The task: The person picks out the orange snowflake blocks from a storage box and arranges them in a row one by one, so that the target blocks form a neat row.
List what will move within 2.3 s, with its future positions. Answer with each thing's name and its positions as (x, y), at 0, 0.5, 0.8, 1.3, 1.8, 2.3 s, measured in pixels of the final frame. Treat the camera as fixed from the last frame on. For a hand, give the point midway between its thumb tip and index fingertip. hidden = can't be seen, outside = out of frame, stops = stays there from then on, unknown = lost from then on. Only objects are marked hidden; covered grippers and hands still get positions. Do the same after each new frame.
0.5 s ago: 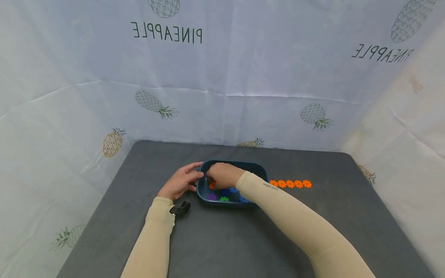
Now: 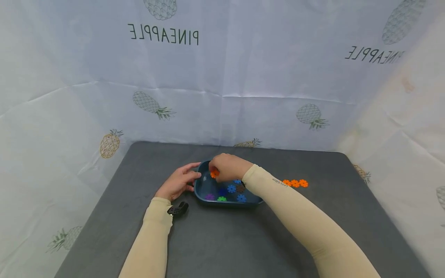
orange snowflake block: (215, 174) (229, 165) (250, 164) (283, 170) (305, 176) (312, 180)
right hand: (212, 178) (228, 168) (249, 166) (284, 171) (307, 176) (313, 181)

